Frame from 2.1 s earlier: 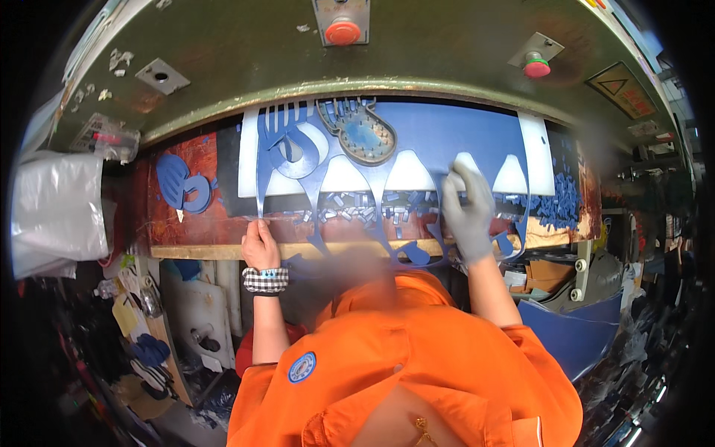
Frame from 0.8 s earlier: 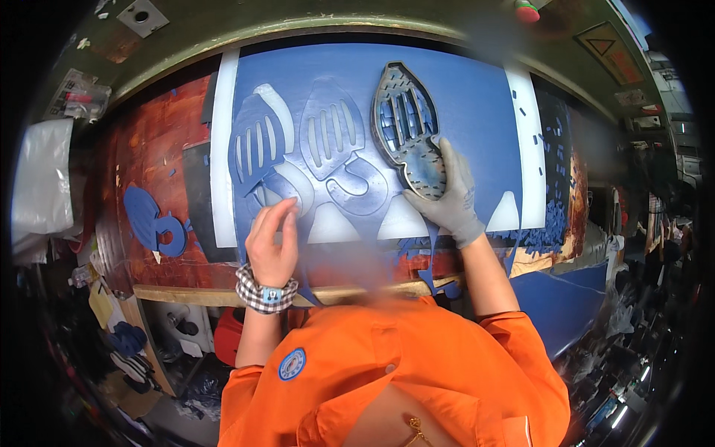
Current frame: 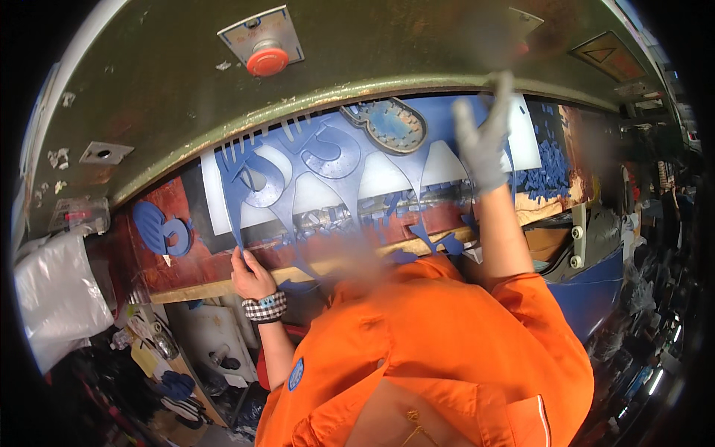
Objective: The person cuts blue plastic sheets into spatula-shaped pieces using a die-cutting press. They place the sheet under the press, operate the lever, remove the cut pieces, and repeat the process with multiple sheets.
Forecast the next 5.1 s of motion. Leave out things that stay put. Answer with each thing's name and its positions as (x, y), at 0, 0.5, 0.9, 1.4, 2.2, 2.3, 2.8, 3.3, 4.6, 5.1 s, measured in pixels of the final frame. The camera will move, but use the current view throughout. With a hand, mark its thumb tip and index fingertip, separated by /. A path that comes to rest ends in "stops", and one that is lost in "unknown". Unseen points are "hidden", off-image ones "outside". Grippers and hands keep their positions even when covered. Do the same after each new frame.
metal cutting die: (385, 123) (385, 123) (385, 123) (388, 157) (420, 248) (432, 244) (452, 218) (435, 147) (427, 98) (434, 154)
large blue plastic sheet: (357, 151) (331, 136) (369, 109) (368, 177) (382, 225) (382, 225) (382, 225) (358, 176) (363, 129) (351, 171)
left hand: (246, 253)/(237, 246) (222, 210)/(220, 206) (225, 209)/(229, 211) (242, 264)/(256, 273) (377, 237)/(364, 231) (386, 230)/(374, 223) (364, 250)/(360, 236) (253, 289)/(237, 283) (214, 222)/(222, 223) (223, 288)/(212, 280)
right hand: (452, 103)/(505, 74) (465, 62)/(531, 53) (447, 148)/(453, 152) (399, 185)/(419, 133) (435, 271)/(452, 212) (449, 263)/(456, 211) (444, 242)/(482, 204) (434, 188)/(479, 144) (453, 141)/(446, 167) (432, 208)/(452, 162)

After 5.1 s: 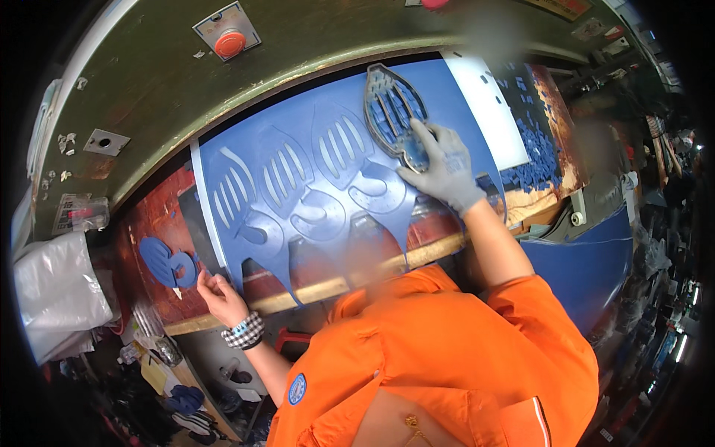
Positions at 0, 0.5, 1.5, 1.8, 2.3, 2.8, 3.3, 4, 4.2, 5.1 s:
metal cutting die: (398, 116) (439, 151) (552, 188) (521, 154) (447, 127) (427, 127) (433, 136) (462, 147) (464, 162) (464, 162)
large blue plastic sheet: (335, 162) (344, 162) (344, 162) (344, 162) (344, 162) (344, 162) (344, 162) (344, 209) (345, 198) (367, 191)
left hand: (215, 276)/(205, 271) (397, 189)/(393, 180) (379, 180)/(365, 157) (379, 181)/(369, 161) (385, 186)/(379, 168) (372, 195)/(371, 182) (361, 203)/(363, 187) (241, 304)/(232, 300) (241, 301)/(232, 298) (231, 287)/(226, 282)
right hand: (406, 169)/(416, 120) (455, 202)/(466, 156) (581, 207)/(560, 189) (521, 199)/(544, 164) (451, 180)/(480, 137) (448, 181)/(483, 141) (453, 180)/(491, 141) (457, 170)/(500, 134) (481, 162)/(529, 144) (492, 206)/(485, 212)

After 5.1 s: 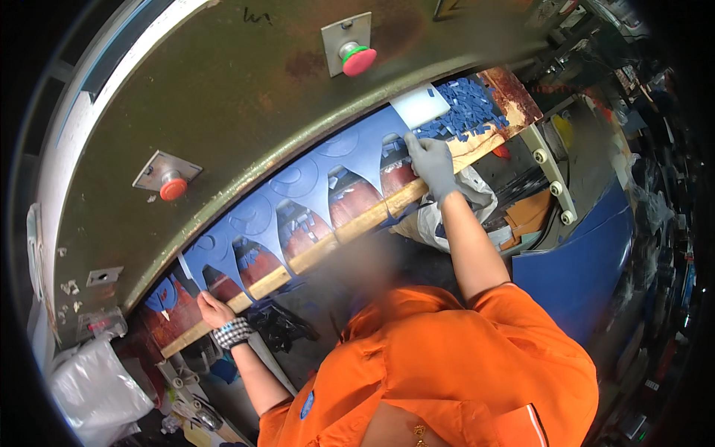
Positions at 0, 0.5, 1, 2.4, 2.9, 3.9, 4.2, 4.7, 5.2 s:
metal cutting die: (382, 120) (382, 120) (413, 179) (531, 208) stops
large blue plastic sheet: (302, 179) (320, 216) (341, 247) (356, 246) (342, 252) (338, 263) (343, 262) (335, 236) (324, 270)
bunch of blue spatula-shaped cut pieces: hidden hidden hidden (360, 194) (400, 256) (201, 197) (336, 318) (275, 304) (257, 357)
left hand: (203, 291)/(203, 290) (227, 345)/(231, 344) (275, 285)/(263, 276) (325, 232)/(335, 213) (390, 285)/(369, 272) (130, 235)/(156, 235) (349, 309)/(345, 292) (223, 304)/(248, 302) (302, 348)/(287, 338)
right hand: (407, 140)/(411, 153) (461, 212)/(462, 224) (438, 237)/(445, 191) (467, 289)/(471, 284) (479, 284)/(462, 288) (472, 301)/(465, 288) (426, 306)/(424, 310) (417, 313)/(421, 311) (376, 343)/(380, 343)

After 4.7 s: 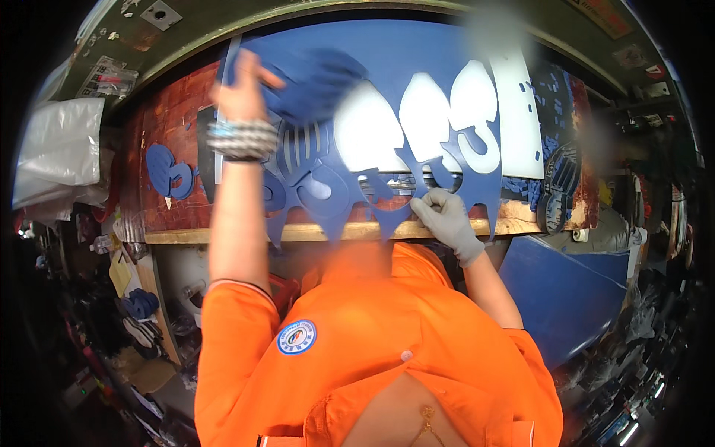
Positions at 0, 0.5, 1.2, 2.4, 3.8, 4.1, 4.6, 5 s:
large blue plastic sheet: (374, 101) (345, 123) (334, 118) (335, 95) (354, 105) (377, 108) (355, 110) (359, 101)
bunch of blue spatula-shaped cut pieces: (299, 80) (250, 101) (145, 82) (121, 143) (168, 167) stops
left hand: (257, 51)/(273, 74) (290, 139)/(287, 113) (109, 65)/(118, 71) (73, 150)/(81, 152) (223, 199)/(225, 204) (226, 222)/(228, 221) (206, 146)/(207, 142) (207, 149)/(206, 144)
right hand: (414, 202)/(417, 207) (359, 202)/(361, 208) (339, 218)/(349, 212) (307, 225)/(303, 218) (517, 207)/(507, 216) (505, 236)/(504, 240) (544, 204)/(574, 190) (589, 229)/(567, 197)

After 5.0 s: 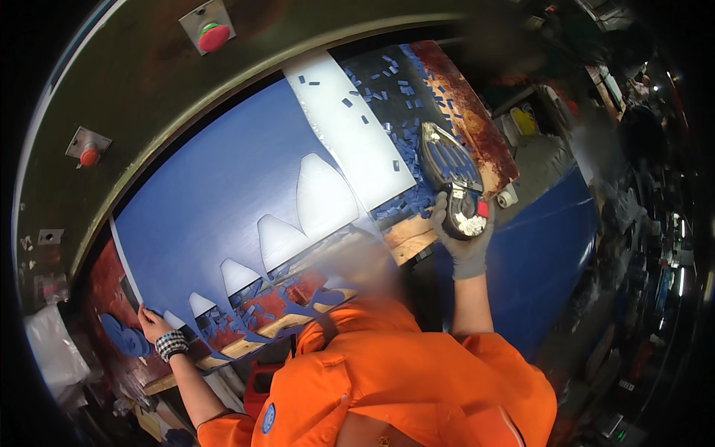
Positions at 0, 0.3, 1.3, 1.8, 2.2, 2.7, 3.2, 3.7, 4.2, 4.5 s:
metal cutting die: (454, 179) (440, 175) (214, 229) (188, 213) (175, 230) (183, 249) (195, 258) (195, 258) (195, 258) (205, 286)
large blue plastic sheet: (235, 190) (238, 200) (183, 243) (183, 243) (183, 243) (191, 259) (202, 292) (214, 295) (216, 320) (231, 365)
left hand: (143, 309)/(140, 303) (146, 307)/(143, 301) (162, 237)/(146, 228) (166, 298)/(157, 288) (165, 296)/(145, 286) (159, 298)/(143, 288) (173, 335)/(166, 333) (178, 335)/(182, 336) (198, 355)/(203, 356) (198, 371)/(187, 366)
right hand: (496, 198)/(453, 182) (473, 191)/(446, 183) (196, 303)/(205, 252) (170, 292)/(165, 239) (169, 291)/(149, 261) (180, 299)/(152, 268) (302, 193)/(388, 148) (306, 259)/(344, 228) (316, 313)/(314, 307) (229, 360)/(207, 333)

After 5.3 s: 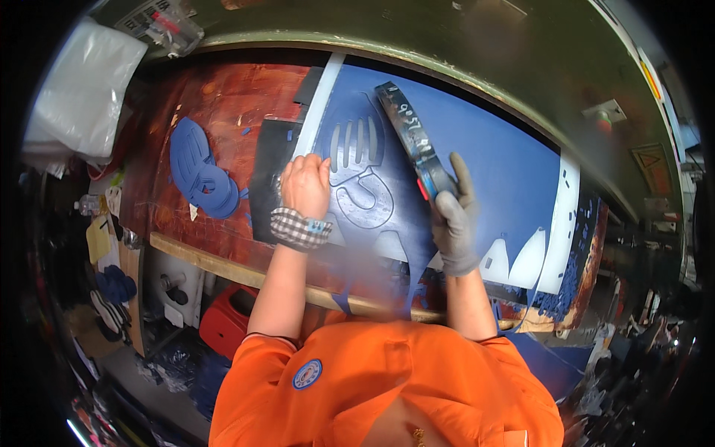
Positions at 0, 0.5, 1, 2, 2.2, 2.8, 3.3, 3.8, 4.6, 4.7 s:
metal cutting die: (416, 148) (421, 165) (412, 186) (412, 186) (412, 186) (399, 250) (426, 259) (442, 251) hidden hidden
large blue plastic sheet: (436, 173) (436, 173) (456, 250) (436, 250) (439, 273) (407, 313) (407, 313) (407, 313) (412, 228) (407, 227)
left hand: (325, 160)/(317, 162) (324, 172)/(317, 149) (294, 179)/(289, 164) (271, 229)/(273, 239) (263, 262)/(267, 269) (316, 305)/(316, 297) (358, 304)/(351, 299) (330, 293)/(325, 269) (271, 221)/(267, 218) (270, 220)/(266, 218)
right hand: (433, 199)/(446, 160) (409, 226)/(447, 186) (521, 246)/(569, 244) (454, 291)/(448, 293) (441, 345)/(438, 348) (375, 347)/(411, 319) (416, 366)/(442, 318) (421, 332)/(463, 316) (554, 250)/(606, 284) (546, 262)/(593, 284)

